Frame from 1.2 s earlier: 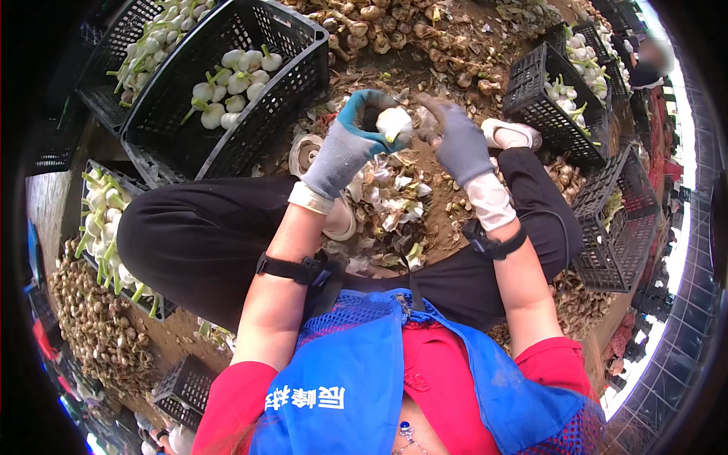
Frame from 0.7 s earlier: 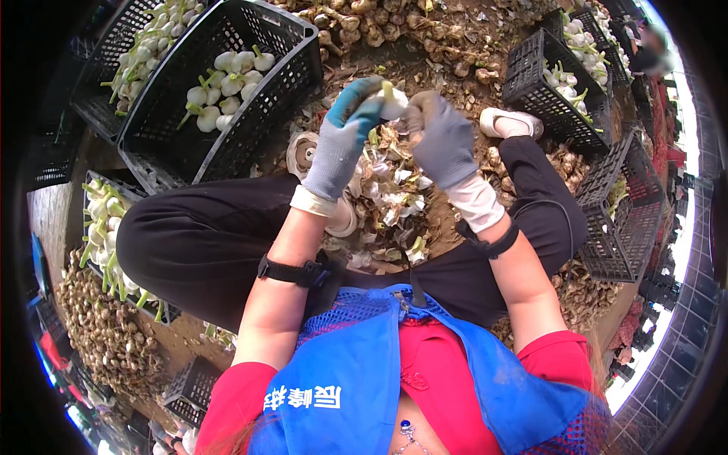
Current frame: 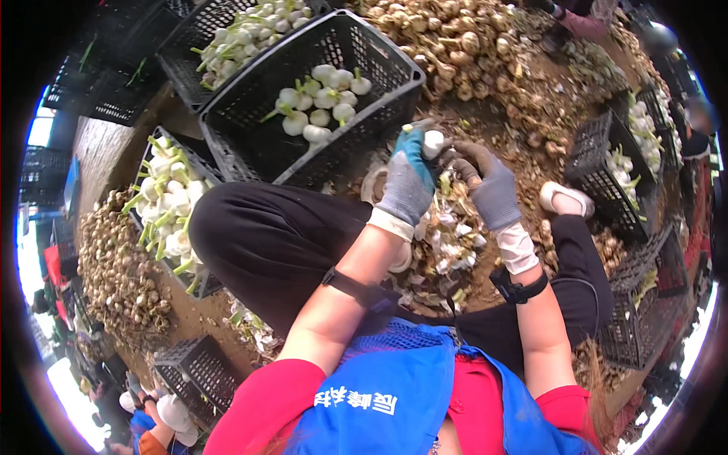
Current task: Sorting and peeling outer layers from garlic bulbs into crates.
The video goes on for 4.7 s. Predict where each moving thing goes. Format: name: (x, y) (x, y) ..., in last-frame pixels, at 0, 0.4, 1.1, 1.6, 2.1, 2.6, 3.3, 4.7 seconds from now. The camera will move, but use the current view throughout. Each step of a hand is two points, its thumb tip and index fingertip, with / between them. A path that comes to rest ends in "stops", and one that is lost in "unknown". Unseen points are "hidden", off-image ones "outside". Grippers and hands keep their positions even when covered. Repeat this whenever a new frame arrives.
white garlic bulb with short stem: (432, 143) (411, 129) (372, 104) stops
garlic bulb with long green stem: hidden hidden (462, 78) (457, 137) (476, 150) (477, 162) (465, 155) (455, 162)
left hand: (417, 131)/(424, 125) (342, 79)/(354, 67) (421, 126)/(420, 110) (466, 159)/(454, 111) (484, 170)/(474, 129) (480, 185)/(477, 134) (453, 144)/(466, 137) (467, 162)/(464, 140)
right hand: (454, 160)/(457, 144) (456, 130)/(459, 122) (475, 86)/(478, 84) (472, 123)/(476, 131) (530, 142)/(527, 124) (500, 147)/(485, 160) (486, 156)/(480, 152) (474, 172)/(481, 170)

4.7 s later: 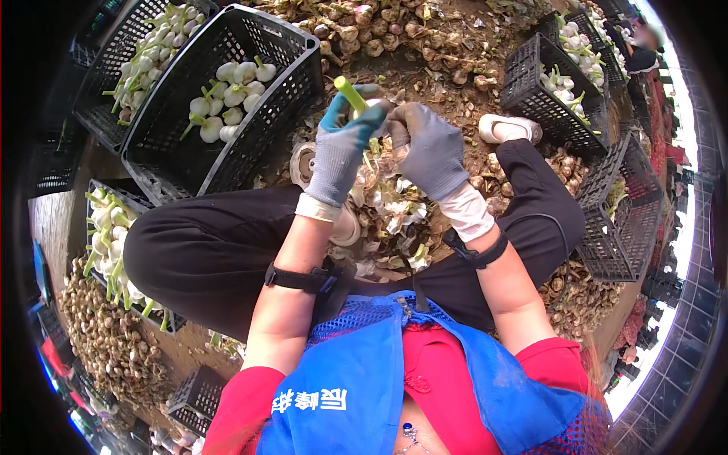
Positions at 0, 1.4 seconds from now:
garlic bulb with long green stem: (371, 115) (208, 91)
left hand: (384, 111)/(378, 90) (315, 86)/(310, 76)
right hand: (397, 120)/(404, 116) (344, 50)/(347, 43)

